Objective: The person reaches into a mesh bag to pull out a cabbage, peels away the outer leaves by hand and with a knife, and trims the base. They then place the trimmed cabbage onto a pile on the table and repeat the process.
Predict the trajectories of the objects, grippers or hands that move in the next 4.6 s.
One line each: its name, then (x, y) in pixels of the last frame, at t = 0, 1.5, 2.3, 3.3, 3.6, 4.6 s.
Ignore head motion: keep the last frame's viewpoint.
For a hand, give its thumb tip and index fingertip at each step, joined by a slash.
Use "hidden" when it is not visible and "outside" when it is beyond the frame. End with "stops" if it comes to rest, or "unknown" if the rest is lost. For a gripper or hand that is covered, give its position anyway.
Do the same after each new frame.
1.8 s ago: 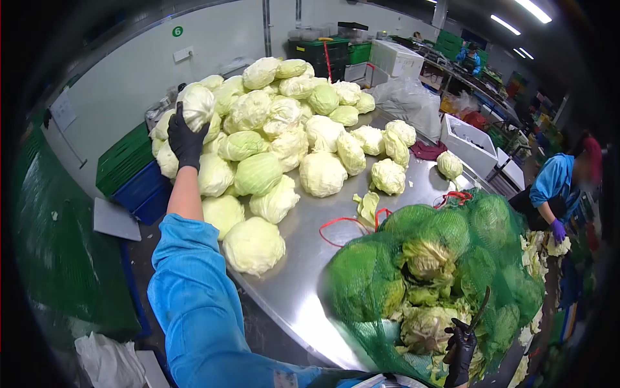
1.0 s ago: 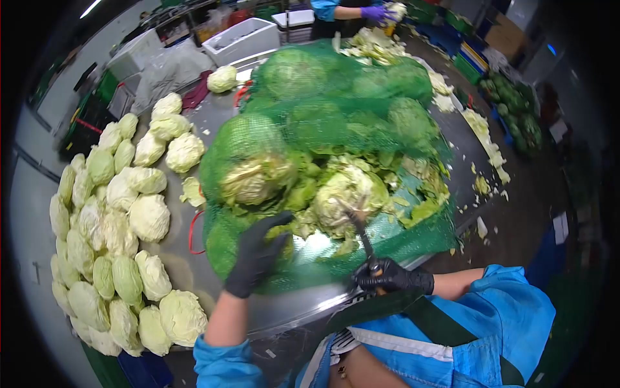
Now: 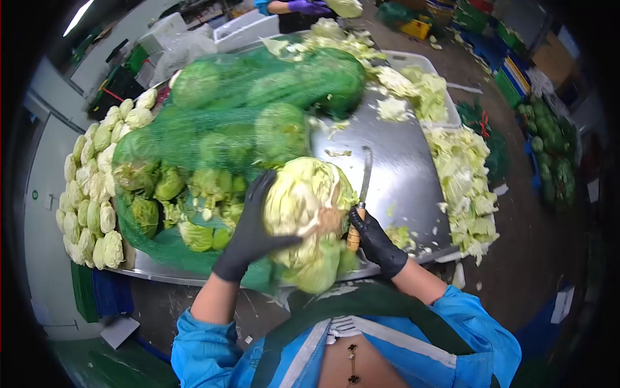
curved knife with wooden handle: (361, 202) (397, 209) hidden hidden hidden (432, 195)
cabbage with loose outer leaves: (308, 213) (363, 189) (363, 186) (385, 184) (386, 186) (400, 189)
left hand: (300, 240)/(272, 175) (383, 190)/(377, 150) (381, 178)/(359, 143) (406, 163)/(392, 141) (414, 162)/(400, 144) (413, 190)/(418, 160)
right hand: (347, 210)/(342, 210) (397, 218)/(399, 206) (398, 200)/(400, 193) (410, 201)/(413, 195) (415, 199)/(414, 195) (434, 207)/(433, 209)

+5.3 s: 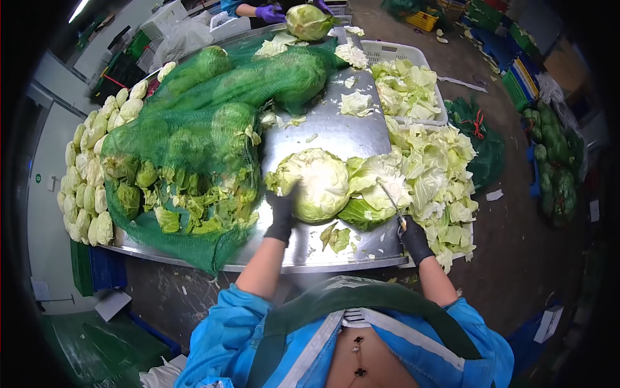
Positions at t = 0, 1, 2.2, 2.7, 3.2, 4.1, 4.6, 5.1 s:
curved knife with wooden handle: (396, 209) (372, 197) hidden (373, 161) (390, 179) (392, 198) (393, 209) (405, 232)
cabbage with loose outer leaves: (314, 185) (351, 193) (339, 196) (349, 196) (354, 186) (358, 199) (352, 212) (361, 228)
left hand: (297, 183)/(271, 172) (346, 191)/(328, 175) (330, 194)/(308, 183) (343, 205)/(311, 170) (341, 189)/(318, 160) (351, 224)/(319, 190) (339, 198)/(343, 180) (346, 237)/(361, 198)
right hand: (399, 227)/(400, 223) (372, 205)/(385, 187) (400, 184)/(407, 177) (373, 162)/(378, 165) (377, 184)/(381, 171) (379, 166)/(390, 159) (372, 225)/(379, 193) (384, 243)/(394, 215)

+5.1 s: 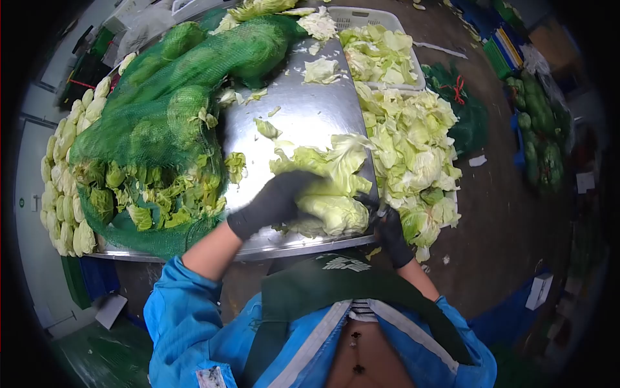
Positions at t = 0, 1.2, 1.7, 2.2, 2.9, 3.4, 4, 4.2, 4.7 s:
curved knife with wooden handle: (381, 210) (389, 118) (296, 206) (331, 175) (348, 180) (409, 172) (354, 165) (348, 161) (353, 155)
cabbage with loose outer leaves: (329, 209) (264, 197) (295, 211) (284, 195) (292, 183) (314, 176) (304, 172) (299, 170) (307, 169)
left hand: (312, 221)/(325, 176) (258, 213)/(235, 188) (301, 225)/(285, 179) (281, 210)/(256, 175) (259, 191)/(274, 180) (281, 182)/(297, 171) (297, 195)/(265, 164) (293, 188)/(268, 162) (297, 175)/(287, 161)
right hand: (357, 223)/(367, 191) (375, 135)/(390, 117) (309, 214)/(300, 190) (311, 191)/(316, 170) (323, 190)/(333, 160) (380, 182)/(385, 171) (327, 189)/(340, 171) (322, 180)/(338, 175) (323, 166)/(327, 159)

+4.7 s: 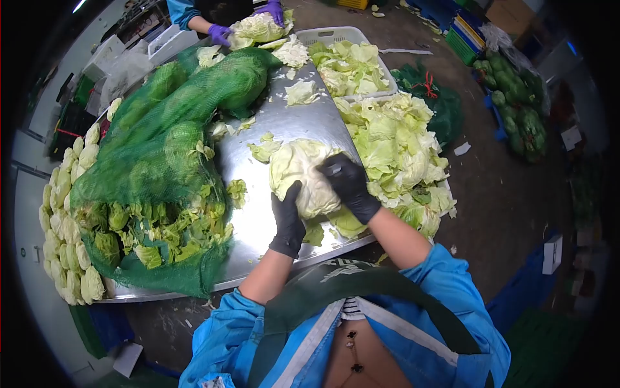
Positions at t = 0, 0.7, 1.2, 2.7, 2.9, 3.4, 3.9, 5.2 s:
curved knife with wooden handle: (346, 156) (350, 149) (344, 169) (347, 163) (367, 155) (332, 213) (329, 220) (367, 123)
cabbage with loose outer leaves: (307, 178) (307, 174) (305, 173) (289, 174) (309, 186) (299, 204) (299, 205) (318, 220)
left hand: (299, 185)/(287, 175) (308, 192)/(281, 174) (305, 193)/(277, 178) (265, 199)/(273, 184) (261, 208)/(254, 174) (289, 204)/(279, 193) (289, 203)/(280, 194) (269, 229)/(281, 204)
right hand: (321, 171)/(324, 164) (327, 166)/(341, 154) (328, 182)/(341, 171) (321, 178)/(340, 144) (357, 179)/(347, 161) (336, 222)/(336, 204) (332, 229)/(333, 210) (367, 145)/(374, 133)

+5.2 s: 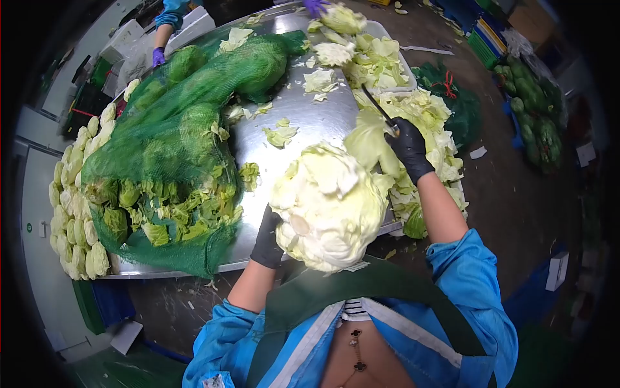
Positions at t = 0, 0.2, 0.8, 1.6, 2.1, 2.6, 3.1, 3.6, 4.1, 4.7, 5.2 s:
curved knife with wooden handle: (384, 114) (382, 162) (360, 159) (341, 205) (369, 195) (396, 202) (376, 203) (375, 189) (369, 195) (394, 177) (416, 160)
cabbage with loose outer leaves: (327, 207) (324, 209) (325, 205) (323, 213) (321, 221) (317, 197) (337, 228) (337, 221) (342, 200) (340, 212) (330, 218)
left hand: (277, 210)/(292, 188) (286, 209)/(289, 171) (288, 208)/(285, 166) (287, 208)/(284, 171) (289, 225)/(283, 178) (301, 226)/(276, 157) (314, 242)/(327, 189) (308, 224)/(312, 184) (332, 217)/(303, 173) (315, 223)/(295, 180) (293, 202)/(315, 191)
right hand: (383, 137)/(390, 125) (355, 179)/(359, 134) (361, 188)/(347, 185) (363, 217)/(352, 179) (375, 210)/(377, 166) (368, 226)/(378, 162) (358, 220)/(350, 208) (364, 217)/(359, 194) (378, 210)/(385, 169) (384, 160)/(389, 147) (375, 179)/(378, 162)

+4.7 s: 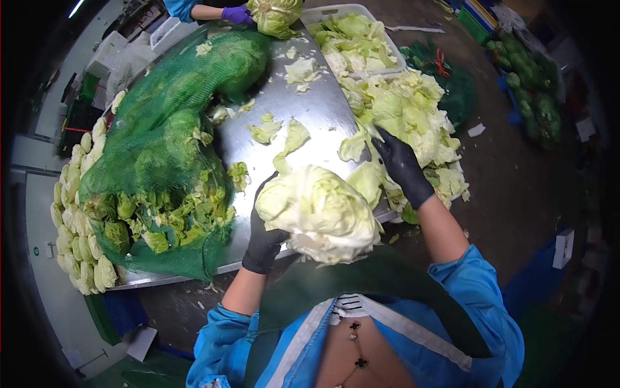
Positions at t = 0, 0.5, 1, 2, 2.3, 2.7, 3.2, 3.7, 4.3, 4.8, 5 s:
curved knife with wooden handle: (375, 171) (397, 152) (319, 279) (360, 148) (345, 146) (237, 198) (151, 213) (128, 223) (153, 231) (186, 186) (208, 148)
cabbage with loose outer leaves: (318, 213) (316, 216) (277, 221) (267, 186) (255, 173) (186, 255) (100, 259) (75, 218) (77, 212) stops
green mesh bag of cabbages: (157, 194) (157, 194) (157, 194) (157, 194) (157, 194) (157, 194) (157, 194) (157, 194) (157, 194) (170, 188) (166, 184)
left hand: (295, 225)/(275, 181) (277, 202)/(298, 189) (283, 199)/(295, 179) (238, 201)/(261, 174) (275, 197)/(259, 177) (166, 262)/(162, 237) (92, 279)/(88, 269) (71, 239)/(74, 234) (112, 216)/(115, 211) (157, 150)/(158, 140) (167, 119)/(166, 112)
right hand: (368, 151)/(374, 136) (351, 177)/(355, 157) (314, 268)/(289, 249) (357, 158)/(361, 148) (329, 172)/(321, 155) (233, 220)/(227, 213) (149, 222)/(152, 216) (125, 218)/(127, 213) (149, 243)/(153, 240) (180, 200)/(189, 186) (192, 165)/(203, 143)

